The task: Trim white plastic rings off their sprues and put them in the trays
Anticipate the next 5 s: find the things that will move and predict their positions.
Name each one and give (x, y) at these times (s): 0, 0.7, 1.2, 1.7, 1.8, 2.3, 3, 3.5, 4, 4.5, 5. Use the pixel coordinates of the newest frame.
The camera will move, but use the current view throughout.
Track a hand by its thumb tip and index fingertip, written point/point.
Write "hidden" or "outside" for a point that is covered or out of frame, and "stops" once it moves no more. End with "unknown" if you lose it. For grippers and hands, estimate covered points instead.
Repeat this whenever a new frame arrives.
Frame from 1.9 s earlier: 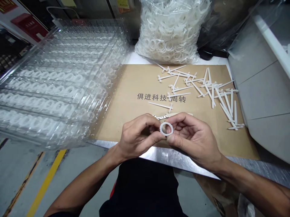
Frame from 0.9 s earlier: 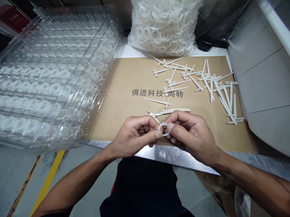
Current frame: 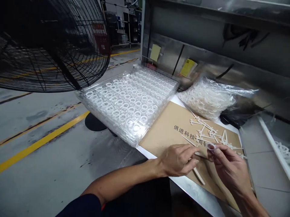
cream-handled cutters: (196, 166) (196, 166) (196, 166) (196, 144) (196, 140) (196, 150) (197, 152) (198, 147) (203, 144) (219, 141) (208, 152)
white plastic sprue: hidden hidden hidden hidden hidden hidden outside (248, 138) (211, 146) (188, 151) (189, 135)
white plastic ring: hidden hidden hidden hidden hidden hidden hidden hidden hidden (180, 147) (180, 138)
white plastic ring: hidden hidden hidden hidden hidden hidden hidden hidden hidden (196, 155) (199, 134)
left hand: (199, 162)/(201, 151) (195, 163)/(196, 158) (190, 154)/(195, 151) (188, 149)/(192, 146) (190, 150)/(192, 146) outside outside (257, 136)/(245, 135) unknown
right hand: (214, 149)/(212, 147) (159, 104)/(157, 105) (201, 149)/(199, 140) (197, 149)/(199, 140) (196, 143)/(199, 135) (195, 153)/(199, 144) (196, 154)/(200, 146) (195, 152)/(202, 143) (200, 149)/(205, 141) (229, 145)/(214, 137) (226, 164)/(202, 151)

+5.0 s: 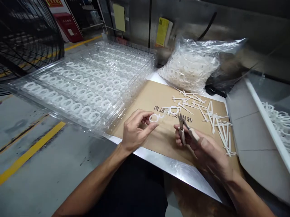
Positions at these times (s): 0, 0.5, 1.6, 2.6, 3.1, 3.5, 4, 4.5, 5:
cream-handled cutters: (184, 128) (172, 134) (171, 135) (172, 135) (172, 135) stops
white plastic sprue: (164, 113) (172, 116) (173, 120) (173, 122) (173, 121) (174, 122) (180, 128) stops
white plastic ring: (154, 118) (155, 120) (157, 122) stops
white plastic ring: (174, 110) (176, 113) (178, 117) (178, 118) (178, 118) (178, 118) (190, 135) stops
left hand: (158, 122)/(155, 115) (159, 124)/(156, 116) (161, 128)/(159, 118) (161, 128)/(160, 118) (162, 128)/(160, 119) (162, 128)/(160, 119) (162, 129)/(159, 119) (163, 130)/(156, 120) (163, 131)/(157, 120)
right hand: (201, 137)/(178, 128) (180, 140)/(169, 143) (176, 138)/(171, 147) (176, 138)/(167, 143) (176, 138)/(167, 144) (176, 138)/(168, 147) (173, 138)/(167, 147) (173, 138)/(169, 149) (173, 138)/(175, 151)

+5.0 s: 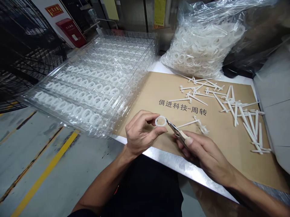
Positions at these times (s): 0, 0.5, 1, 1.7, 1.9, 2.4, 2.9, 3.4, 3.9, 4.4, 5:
cream-handled cutters: (179, 133) (178, 134) (179, 134) (182, 136) (179, 134) (180, 141) (179, 139) (180, 140) (166, 160) (164, 164) (173, 157)
white plastic sprue: (191, 122) (191, 122) (191, 122) (191, 122) (191, 122) (191, 122) (191, 122) (191, 122) (199, 123) (195, 117) (185, 124)
white plastic ring: (161, 121) (161, 122) (161, 122) (157, 118) (152, 134) (57, 45) (63, 47) hidden hidden hidden hidden
white plastic ring: (204, 130) (204, 130) (204, 130) (204, 130) (204, 130) (204, 130) (204, 130) (204, 130) (204, 130) (193, 108) (175, 119)
left hand: (169, 130)/(161, 117) (169, 129)/(161, 118) (169, 129)/(160, 119) (163, 124)/(160, 114) (155, 138)/(157, 125) (66, 52)/(67, 45) (70, 55)/(72, 53) (74, 52)/(75, 50) (192, 124)/(200, 128) (205, 107)/(196, 108) (179, 126)/(181, 117)
right hand: (183, 136)/(186, 150) (183, 136)/(182, 149) (183, 137)/(186, 151) (185, 136)/(179, 146) (183, 136)/(178, 146) (183, 138)/(177, 148) (183, 138)/(177, 149) (182, 139)/(177, 150) (171, 174)/(164, 156) (169, 177)/(167, 160) (178, 169)/(170, 158)

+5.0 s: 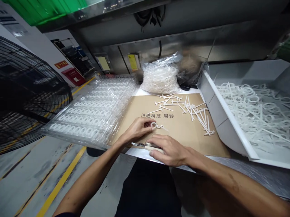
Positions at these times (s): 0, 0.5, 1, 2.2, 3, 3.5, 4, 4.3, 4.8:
cream-handled cutters: (147, 146) (152, 130) (154, 131) (155, 131) (154, 131) (154, 131) (155, 131) (158, 132) (155, 133)
white plastic sprue: (161, 127) (148, 120) (156, 121) (161, 121) (175, 125) stops
white plastic ring: (153, 125) (138, 122) (141, 124) (143, 125) (141, 124) (142, 125) (142, 126) (141, 123) (82, 111)
left hand: (154, 128)/(156, 123) (140, 124)/(139, 118) (143, 126)/(140, 118) (144, 127)/(142, 121) (144, 128)/(140, 121) (145, 129)/(140, 123) (145, 129)/(140, 122) (141, 126)/(140, 119) (81, 108)/(88, 102)
right hand: (150, 153)/(146, 148) (153, 132)/(151, 137) (155, 132)/(152, 136) (155, 132)/(154, 138) (155, 132)/(157, 140) (155, 132)/(156, 140) (155, 132)/(155, 140) (158, 133)/(157, 136) (154, 132)/(157, 141)

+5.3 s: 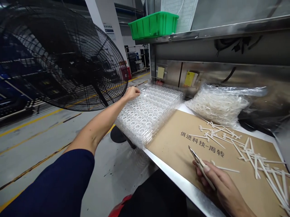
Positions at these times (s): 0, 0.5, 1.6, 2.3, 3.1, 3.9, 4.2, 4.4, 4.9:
cream-handled cutters: (201, 165) (193, 163) (202, 166) (196, 162) (211, 153) (201, 163) stops
white plastic sprue: hidden hidden outside (289, 142) (184, 158) (194, 142) (199, 145) stops
left hand: (142, 89)/(140, 88) (186, 91)/(182, 89) outside outside/(287, 131) (179, 149)/(182, 144) (187, 152)/(184, 142) (188, 151)/(186, 143) stops
right hand: (202, 164)/(198, 175) (196, 171)/(192, 163) (202, 164)/(203, 159) (196, 171)/(198, 160) (211, 158)/(211, 149) (205, 167)/(197, 168) (205, 167)/(197, 171) (204, 167)/(198, 172) (202, 167)/(196, 170)

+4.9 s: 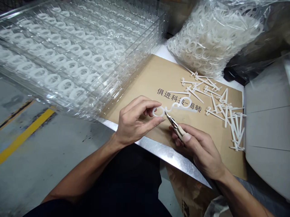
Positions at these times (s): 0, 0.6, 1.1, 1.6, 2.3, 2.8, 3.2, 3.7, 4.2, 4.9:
white plastic sprue: (179, 106) (181, 108) (182, 109) (182, 110) (209, 111) stops
white plastic ring: (158, 112) (159, 113) (160, 113) (160, 113) (158, 112) (159, 112) (159, 113) (160, 115) (142, 120) outside
left hand: (166, 118)/(164, 106) (166, 118)/(164, 107) (167, 120)/(164, 108) (167, 120)/(165, 108) (165, 119)/(162, 106) (167, 122)/(162, 107) (167, 124)/(162, 108) (166, 125)/(163, 109) (152, 135)/(154, 115) (68, 2)/(66, 1)
right hand: (181, 132)/(171, 135) (181, 132)/(172, 137) (181, 131)/(173, 139) (180, 132)/(174, 139) (177, 129)/(170, 135) (178, 130)/(171, 136) (179, 130)/(171, 135) (179, 130)/(173, 137) (181, 129)/(172, 129) (180, 129)/(173, 138)

